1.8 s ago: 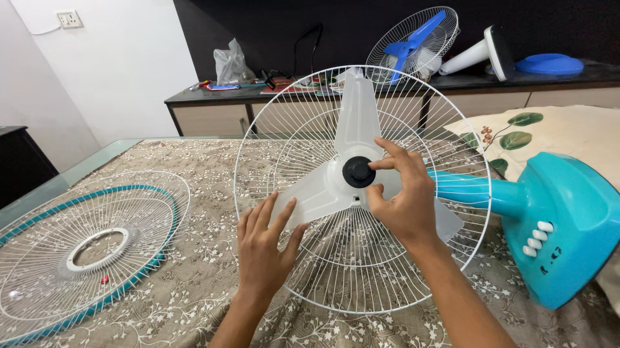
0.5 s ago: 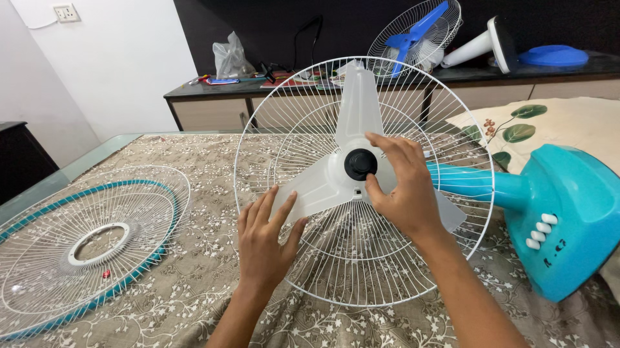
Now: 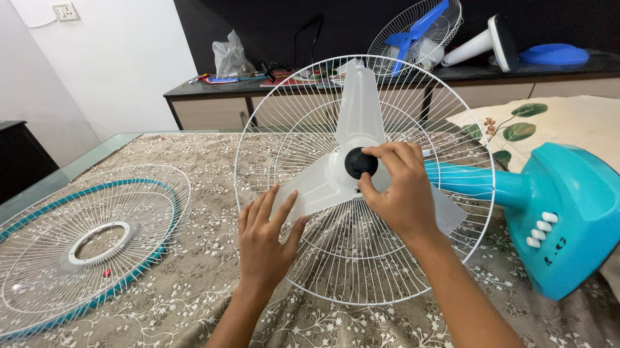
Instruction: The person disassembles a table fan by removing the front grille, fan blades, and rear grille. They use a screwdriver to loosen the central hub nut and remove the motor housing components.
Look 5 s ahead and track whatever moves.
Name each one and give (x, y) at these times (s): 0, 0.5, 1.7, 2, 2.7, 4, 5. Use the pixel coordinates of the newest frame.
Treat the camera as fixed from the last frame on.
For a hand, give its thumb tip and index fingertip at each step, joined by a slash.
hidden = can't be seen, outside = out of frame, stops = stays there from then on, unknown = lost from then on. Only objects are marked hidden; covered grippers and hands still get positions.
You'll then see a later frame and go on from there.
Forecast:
right hand: (363, 176)/(366, 153) (348, 174)/(376, 161) (351, 173)/(373, 156) (366, 178)/(355, 150) (348, 175)/(371, 160) (354, 177)/(375, 156) (353, 176)/(368, 154)

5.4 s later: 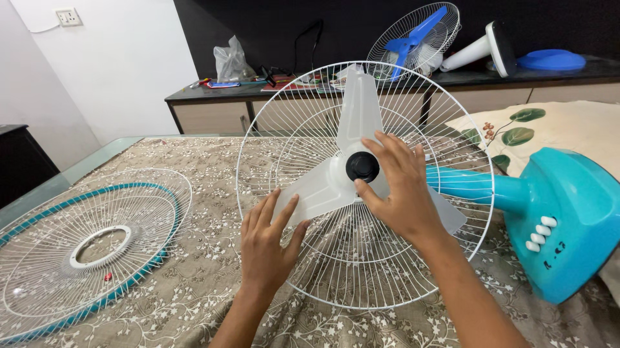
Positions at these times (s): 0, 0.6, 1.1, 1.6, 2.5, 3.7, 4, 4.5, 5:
black round blade cap: (362, 167) (359, 167) (360, 168) (361, 167) (362, 167) (300, 226) (226, 204) (156, 224) (137, 244)
left hand: (306, 223)/(293, 198) (306, 222)/(294, 197) (306, 222)/(294, 197) (306, 222)/(294, 197) (306, 222)/(294, 197) (315, 232)/(307, 199) (248, 205)/(220, 185) (173, 229)/(170, 218) (180, 227)/(169, 221)
right hand: (358, 184)/(363, 146) (355, 183)/(373, 165) (365, 187)/(359, 156) (361, 183)/(365, 159) (366, 185)/(364, 158) (320, 220)/(307, 233) (280, 271)/(296, 268) (288, 277)/(301, 280) (286, 278)/(300, 281)

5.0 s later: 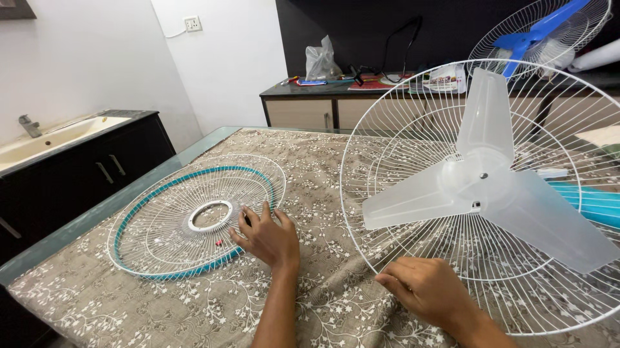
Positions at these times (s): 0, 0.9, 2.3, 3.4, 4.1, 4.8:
black round blade cap: (246, 220) (234, 223) stops
left hand: (276, 212)/(267, 205) (395, 223)/(369, 190) (382, 214)/(369, 193) (407, 233)/(378, 197) (409, 232)/(376, 197) (450, 195)/(414, 175)
right hand: (379, 278)/(389, 285) (500, 213)/(531, 203) (558, 202)/(561, 210) (471, 208)/(486, 172) (476, 209)/(479, 173) (477, 214)/(476, 180)

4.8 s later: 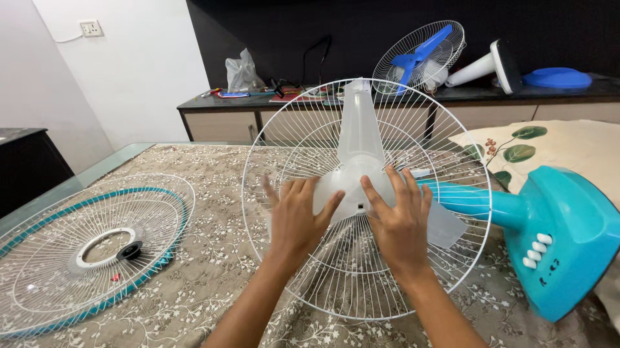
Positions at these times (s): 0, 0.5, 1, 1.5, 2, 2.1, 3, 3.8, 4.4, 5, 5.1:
translucent white three-blade fan rotor: (361, 180) (364, 178) (361, 179) (363, 178) (363, 177) (363, 177) (312, 179) (125, 175) (116, 220) (104, 246) (104, 246)
left hand: (342, 195)/(315, 180) (357, 165)/(337, 166) (317, 198)/(301, 190) (298, 230)/(271, 204) (293, 229)/(280, 209) (294, 229)/(280, 208) (292, 237)/(260, 199) (180, 235)/(132, 233) (176, 246)/(137, 231) (228, 220)/(209, 214) (243, 219)/(233, 213)
right hand: (368, 210)/(361, 180) (362, 208)/(362, 180) (360, 209)/(374, 171) (358, 208)/(381, 174) (358, 207)/(387, 171) (358, 208)/(387, 171) (316, 224)/(330, 189) (317, 257)/(319, 251) (317, 255)/(319, 253) (330, 236)/(334, 232) (341, 226)/(346, 221)

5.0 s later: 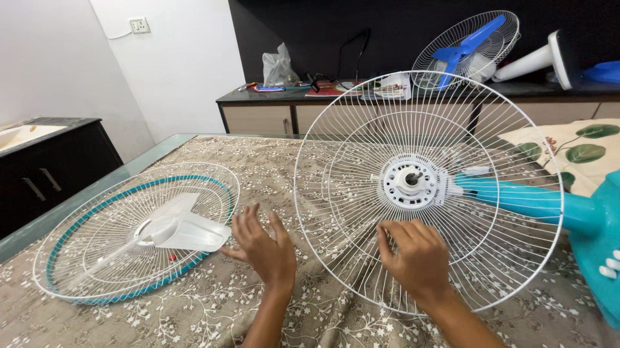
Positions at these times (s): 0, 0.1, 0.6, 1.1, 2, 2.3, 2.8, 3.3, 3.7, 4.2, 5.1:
left hand: (275, 212)/(257, 204) (290, 210)/(279, 205) (306, 215)/(308, 199) (305, 217)/(312, 204) (317, 230)/(312, 196) (315, 230)/(312, 196) (316, 231)/(313, 194) (317, 229)/(313, 194) (317, 230)/(314, 194) (314, 224)/(312, 197) (317, 232)/(316, 195)
right hand: (379, 231)/(382, 228) (391, 222)/(396, 217) (399, 203)/(434, 180) (394, 199)/(425, 179) (393, 197)/(416, 179) (392, 195)/(418, 180) (394, 194)/(416, 178) (397, 199)/(410, 177) (401, 206)/(402, 178) (391, 199)/(433, 192) (399, 205)/(425, 189)

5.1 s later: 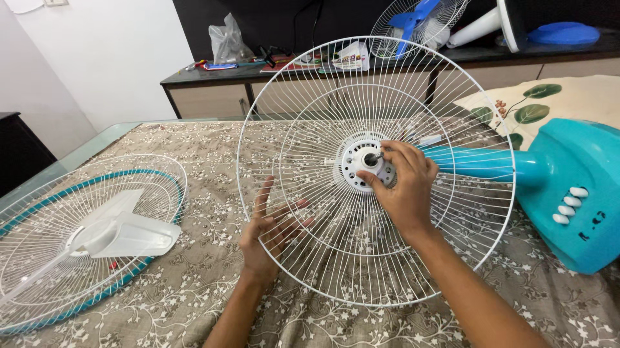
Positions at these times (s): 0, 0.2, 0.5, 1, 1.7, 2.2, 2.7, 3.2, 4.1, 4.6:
right hand: (356, 178)/(381, 159) (361, 181)/(379, 160) (359, 181)/(381, 154) (346, 162)/(382, 155) (349, 161)/(376, 152) (355, 172)/(368, 151) (358, 176)/(394, 159) (365, 174)/(386, 153) (346, 175)/(382, 152) (355, 170)/(372, 150)

